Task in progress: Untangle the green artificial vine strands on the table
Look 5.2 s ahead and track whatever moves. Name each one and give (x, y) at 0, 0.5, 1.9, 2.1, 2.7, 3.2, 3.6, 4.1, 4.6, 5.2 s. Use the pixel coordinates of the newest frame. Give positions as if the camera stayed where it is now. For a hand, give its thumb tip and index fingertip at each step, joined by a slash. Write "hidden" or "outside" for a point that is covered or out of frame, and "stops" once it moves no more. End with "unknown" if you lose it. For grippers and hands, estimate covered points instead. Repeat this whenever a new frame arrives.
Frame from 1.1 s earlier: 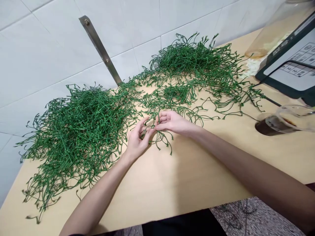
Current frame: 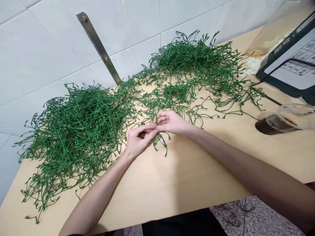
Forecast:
small tangle of green vine strands: (159, 135) (158, 135) (157, 132) (156, 132) (154, 130) (155, 131) (155, 131) (155, 132) (156, 132) (158, 133)
left hand: (157, 131)/(156, 128) (150, 127)/(153, 126) (152, 129)/(151, 124) (157, 131)/(153, 126) (148, 127)/(148, 128) (157, 131)/(151, 129) (154, 130)/(150, 129) (149, 128)/(151, 127) (155, 131)/(153, 129) (148, 130)/(153, 130)

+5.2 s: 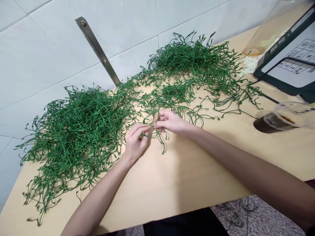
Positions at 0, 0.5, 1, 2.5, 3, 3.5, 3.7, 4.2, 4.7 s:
left hand: (147, 130)/(152, 130) (148, 130)/(150, 130) (150, 129)/(150, 130) (150, 131)/(153, 130) (152, 131)/(153, 132) (151, 129)/(150, 127) (152, 129)/(151, 128) (151, 131)/(145, 132) (145, 128)/(146, 131)

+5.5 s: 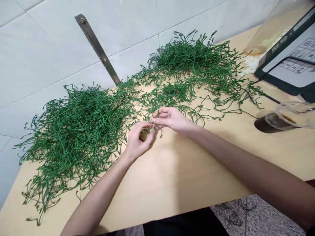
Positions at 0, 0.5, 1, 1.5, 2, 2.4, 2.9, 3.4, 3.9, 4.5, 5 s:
small tangle of green vine strands: (157, 128) (156, 128) (158, 128) (160, 129) (157, 129) (163, 126) (163, 127) (160, 132) stops
left hand: (154, 132)/(153, 127) (152, 130)/(153, 130) (159, 134)/(155, 128) (153, 132)/(155, 135) (152, 131)/(154, 129) (158, 127)/(157, 128) (159, 127)/(157, 127) (156, 131)/(152, 131) (158, 133)/(152, 130) (158, 133)/(154, 132) (151, 135)/(157, 133)
right hand: (150, 122)/(155, 118) (148, 119)/(155, 117) (149, 118)/(156, 116) (148, 119)/(157, 117) (149, 119)/(156, 117) (151, 114)/(157, 115) (151, 121)/(164, 120) (154, 130)/(163, 124) (154, 130)/(162, 122) (155, 133)/(161, 126) (156, 131)/(163, 125)

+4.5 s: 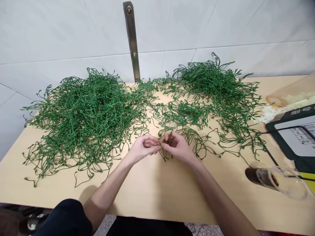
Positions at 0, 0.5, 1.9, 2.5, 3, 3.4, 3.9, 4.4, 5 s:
left hand: (163, 148)/(158, 143) (156, 146)/(162, 147) (161, 144)/(160, 145) (159, 145)/(161, 140) (157, 143)/(161, 141) (160, 139)/(159, 141) (161, 142)/(160, 141) (161, 140)/(159, 144) (159, 145)/(158, 148)

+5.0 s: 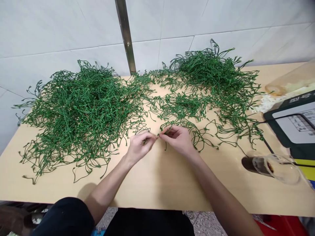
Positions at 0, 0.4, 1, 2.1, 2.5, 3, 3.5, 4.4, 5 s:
left hand: (156, 138)/(156, 141) (158, 143)/(158, 147) (156, 136)/(158, 133) (158, 134)/(155, 145) (161, 139)/(157, 133) (155, 134)/(147, 123) (162, 141)/(155, 132) (157, 141)/(157, 136) (163, 141)/(156, 138)

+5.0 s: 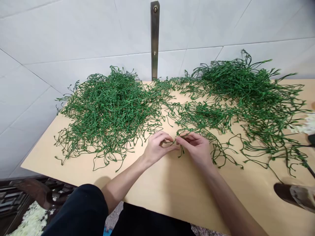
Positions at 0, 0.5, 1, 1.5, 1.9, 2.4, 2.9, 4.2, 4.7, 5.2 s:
small tangle of green vine strands: (179, 144) (177, 143) (176, 146) (178, 142) (175, 136) (175, 136) (177, 136) (182, 142) (182, 143) (179, 140)
single green vine strand: hidden hidden (171, 156) (160, 133) hidden hidden hidden hidden hidden hidden
left hand: (180, 147)/(173, 143) (178, 143)/(176, 149) (176, 147)/(174, 158) (157, 124)/(157, 123) (169, 135)/(170, 129) (172, 139)/(177, 139) (172, 141)/(178, 140) (175, 146)/(178, 144) (177, 149)/(177, 147) (176, 144)/(170, 146)
right hand: (176, 138)/(180, 137) (174, 140)/(182, 137) (176, 138)/(183, 137) (178, 137)/(179, 138) (177, 139)/(177, 137) (174, 141)/(176, 138) (175, 139)/(177, 138) (171, 148)/(176, 141) (171, 151)/(175, 140) (171, 148)/(176, 140)

